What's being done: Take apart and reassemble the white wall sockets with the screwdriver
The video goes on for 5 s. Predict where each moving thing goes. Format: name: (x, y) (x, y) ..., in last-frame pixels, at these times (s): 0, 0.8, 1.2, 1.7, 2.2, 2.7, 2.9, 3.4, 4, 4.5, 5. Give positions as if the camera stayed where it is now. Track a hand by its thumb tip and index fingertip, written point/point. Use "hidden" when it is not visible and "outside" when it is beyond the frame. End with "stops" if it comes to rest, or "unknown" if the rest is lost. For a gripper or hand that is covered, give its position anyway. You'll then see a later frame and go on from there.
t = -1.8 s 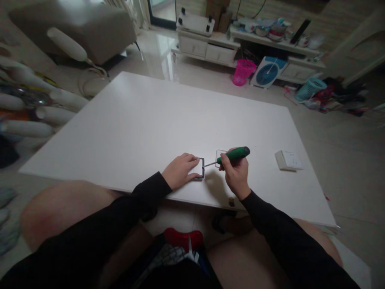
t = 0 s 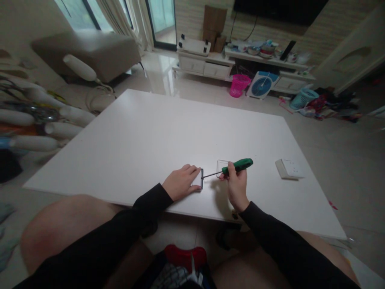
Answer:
green-handled screwdriver: (232, 168) (233, 175) (231, 174) (229, 176) (229, 176) (232, 172) (232, 172) (230, 175) (229, 177) (231, 171) (230, 175)
right hand: (229, 161)/(230, 167) (229, 168)/(230, 173) (234, 166)/(232, 172) (234, 165)/(230, 174) (234, 165)/(230, 174) (227, 165)/(228, 171) (232, 165)/(232, 171) (234, 166)/(231, 174) (234, 167)/(231, 175) (226, 165)/(228, 169) (234, 167)/(230, 174)

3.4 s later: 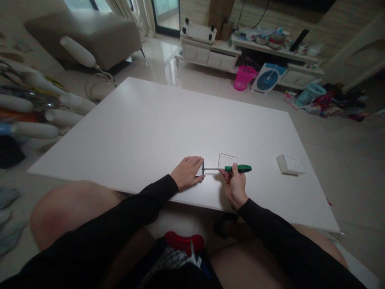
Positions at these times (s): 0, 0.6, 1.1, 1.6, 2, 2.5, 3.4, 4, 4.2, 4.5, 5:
white rocker cover: (199, 170) (200, 170) (199, 170) (199, 170) (199, 170) (199, 170) (201, 170) (181, 150) (183, 149) stops
left hand: (204, 176)/(204, 161) (205, 176)/(204, 161) (205, 177)/(204, 161) (204, 176)/(204, 161) (205, 176)/(203, 161) (205, 176)/(204, 161) (208, 179)/(207, 163) (185, 156)/(183, 145) (186, 156)/(186, 144) (189, 155)/(190, 147) (197, 181)/(200, 164)
right hand: (235, 159)/(232, 167) (235, 161)/(231, 169) (228, 158)/(230, 162) (235, 160)/(231, 167) (234, 160)/(229, 169) (230, 158)/(231, 163) (232, 160)/(229, 168) (239, 155)/(237, 163) (238, 155)/(236, 163) (238, 154)/(236, 162) (229, 156)/(228, 160)

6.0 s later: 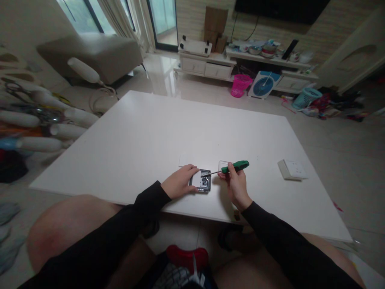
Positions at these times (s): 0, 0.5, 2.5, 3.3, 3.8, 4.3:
green-handled screwdriver: (229, 169) (227, 171) (240, 168) (239, 169) (246, 166) (246, 163)
white rocker cover: (197, 179) (196, 180) (176, 159) stops
right hand: (228, 161)/(229, 166) (228, 162)/(228, 169) (241, 163)/(242, 165) (240, 163)/(241, 165) (240, 159)/(244, 163) (242, 163)/(246, 160)

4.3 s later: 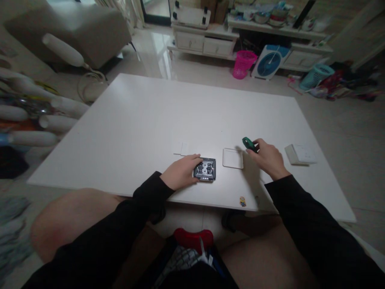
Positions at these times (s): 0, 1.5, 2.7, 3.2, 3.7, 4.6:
green-handled screwdriver: (252, 149) (240, 160) (239, 156) (239, 155) (238, 154) (243, 158)
left hand: (196, 181)/(203, 162) (202, 184)/(210, 165) stops
right hand: (248, 149)/(252, 146) (228, 165)/(244, 155) (227, 165)/(236, 148) (229, 163)/(238, 149) (227, 162)/(240, 147) (227, 164)/(241, 150)

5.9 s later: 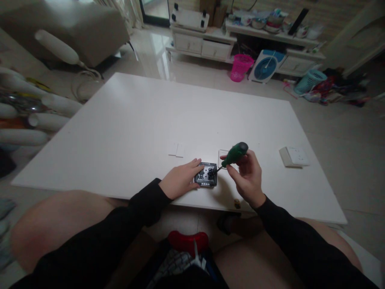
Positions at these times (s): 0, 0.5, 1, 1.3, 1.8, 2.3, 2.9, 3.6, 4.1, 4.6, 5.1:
green-handled screwdriver: (232, 157) (235, 159) (239, 160) (232, 158) (233, 161) (233, 159) (234, 157) (235, 158) (232, 159) (239, 162) (236, 160)

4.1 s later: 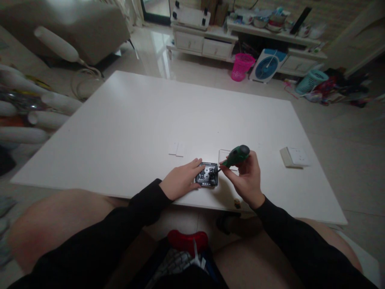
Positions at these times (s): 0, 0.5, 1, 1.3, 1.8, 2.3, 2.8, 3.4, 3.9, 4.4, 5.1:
green-handled screwdriver: (233, 159) (240, 162) (237, 160) (233, 160) (232, 158) (233, 158) (239, 158) (243, 156) (231, 171) (225, 175) (218, 178)
right hand: (220, 167)/(233, 154) (221, 167)/(234, 153) (220, 167)/(233, 152) (220, 168)/(235, 153) (221, 167)/(234, 154) (223, 166)/(235, 152) (225, 164)/(233, 149) (230, 161)/(240, 146) (224, 172)/(222, 172) (221, 179)/(217, 175) (218, 178)/(215, 175)

